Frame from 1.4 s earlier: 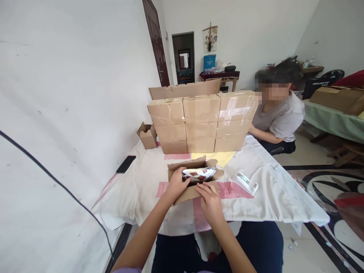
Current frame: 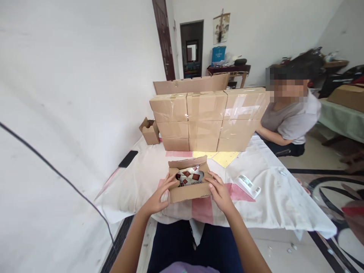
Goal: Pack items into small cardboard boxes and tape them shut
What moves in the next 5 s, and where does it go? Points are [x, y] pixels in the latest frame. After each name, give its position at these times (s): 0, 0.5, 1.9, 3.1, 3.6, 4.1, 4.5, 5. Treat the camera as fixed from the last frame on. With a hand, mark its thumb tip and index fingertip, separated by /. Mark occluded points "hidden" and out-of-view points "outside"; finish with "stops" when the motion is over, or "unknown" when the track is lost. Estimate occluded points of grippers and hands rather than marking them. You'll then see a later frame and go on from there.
white tape dispenser: [248, 187] [248, 187] [244, 189] [243, 191] stops
left hand: [174, 200]/[177, 180] [171, 173]/[169, 157] [175, 189]/[175, 174] [176, 183]/[177, 178] [247, 189]/[249, 181] [246, 183]/[248, 181] stops
right hand: [209, 185]/[204, 179] [207, 190]/[211, 178] [247, 193]/[248, 187] [249, 205]/[246, 194] unknown

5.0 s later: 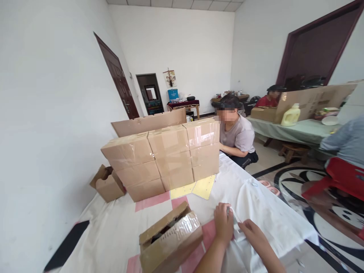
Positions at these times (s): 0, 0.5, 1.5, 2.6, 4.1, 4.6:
left hand: [230, 210]/[232, 208] [230, 209]/[232, 206] [229, 209]/[233, 207] [233, 214]/[233, 207] [236, 219]/[231, 205] [241, 231]/[231, 204]
right hand: [240, 222]/[245, 231] [236, 223]/[239, 231] [236, 217]/[239, 228] [244, 230]/[246, 241] [240, 231]/[249, 248] [242, 231]/[249, 246]

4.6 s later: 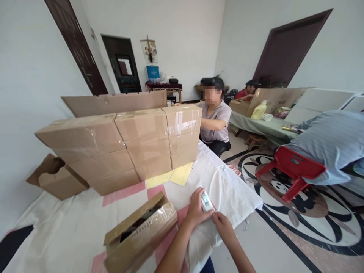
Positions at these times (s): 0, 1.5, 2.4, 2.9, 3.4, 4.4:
small cardboard box with old tape: [140, 233] [140, 233] [140, 233] [140, 233] [142, 225] [146, 223]
strip of clear tape: [213, 212] [171, 243] [132, 246] [134, 242] [152, 217] [150, 215]
left hand: [211, 210]/[204, 188] [157, 253]/[160, 250] [121, 252]/[125, 262] [131, 256]/[134, 265] [130, 232]/[138, 218] [147, 241]/[144, 218]
right hand: [212, 210]/[216, 221] [179, 244]/[183, 210] [142, 252]/[140, 221] [134, 249]/[135, 245] [157, 212]/[157, 217] [154, 211]/[155, 210]

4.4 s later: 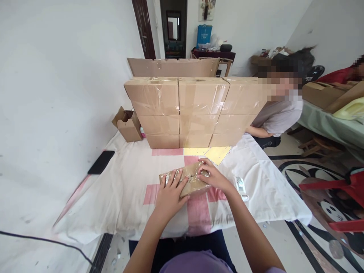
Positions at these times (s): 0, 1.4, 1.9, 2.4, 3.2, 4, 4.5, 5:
small cardboard box with old tape: [185, 180] [206, 196] [262, 151] [254, 144] stops
small plain cardboard box: [127, 125] [127, 125] [127, 125] [127, 125] [121, 122] [115, 119] [121, 145] [131, 187]
pink and teal wipes pack: [142, 132] [142, 132] [142, 132] [142, 132] [135, 127] [133, 126] [158, 166] [186, 203]
right hand: [198, 175]/[199, 174] [233, 220]/[233, 190] [266, 165]/[289, 160] [217, 150]/[221, 142] [138, 138]/[140, 130] [134, 134]/[132, 135] [178, 165]/[176, 168] [208, 217]/[204, 217]

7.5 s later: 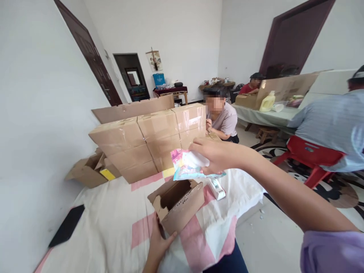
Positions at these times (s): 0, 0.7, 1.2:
small plain cardboard box: [177, 204] [182, 206] [183, 208]
pink and teal wipes pack: [193, 165] [165, 190] [163, 202]
right hand: [196, 169]/[188, 155] [172, 190]/[165, 181] [178, 197]/[165, 193]

